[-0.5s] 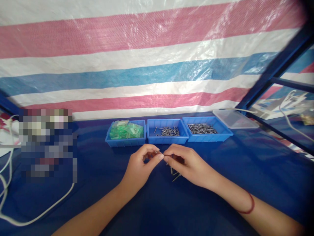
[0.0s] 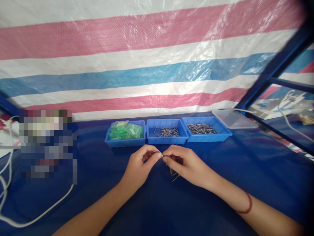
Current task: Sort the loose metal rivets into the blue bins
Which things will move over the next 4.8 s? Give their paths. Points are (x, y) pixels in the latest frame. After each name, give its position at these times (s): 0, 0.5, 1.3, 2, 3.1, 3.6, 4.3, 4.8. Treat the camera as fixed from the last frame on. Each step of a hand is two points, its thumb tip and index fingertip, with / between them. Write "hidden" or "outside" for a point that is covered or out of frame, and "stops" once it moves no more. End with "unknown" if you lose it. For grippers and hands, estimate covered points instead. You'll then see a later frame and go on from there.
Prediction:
silver metal rivet: (162, 155) (166, 150) hidden hidden hidden hidden hidden hidden
silver metal rivet: hidden hidden (168, 161) (163, 154) (195, 122) hidden hidden hidden
silver metal rivet: hidden hidden hidden hidden (163, 159) (163, 152) (164, 153) (161, 153)
left hand: (159, 154)/(159, 155) (163, 161)/(163, 157) (163, 163)/(166, 164) (159, 157)/(161, 152) (161, 164)/(160, 161) (158, 155)/(158, 159) (161, 158)/(163, 161) (158, 156)/(158, 157)
right hand: (165, 159)/(164, 165) (174, 150)/(171, 152) (178, 158)/(175, 160) (167, 154)/(166, 157) (200, 128)/(198, 127) (181, 141)/(179, 139) (167, 153)/(167, 156) (166, 156)/(166, 158)

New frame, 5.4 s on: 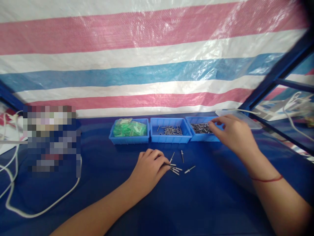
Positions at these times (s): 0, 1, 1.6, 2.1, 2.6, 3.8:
silver metal rivet: (170, 165) (166, 154) (166, 154) (179, 138) (197, 125) hidden
left hand: (169, 167)/(170, 166) (163, 155)/(163, 152) (163, 154)/(163, 154) (165, 160)/(166, 154) (162, 158)/(162, 161) (163, 154)/(163, 153)
right hand: (211, 124)/(212, 124) (170, 158)/(170, 161) (169, 157)/(169, 160) (184, 140)/(183, 142) (199, 128)/(198, 129) (171, 156)/(169, 157)

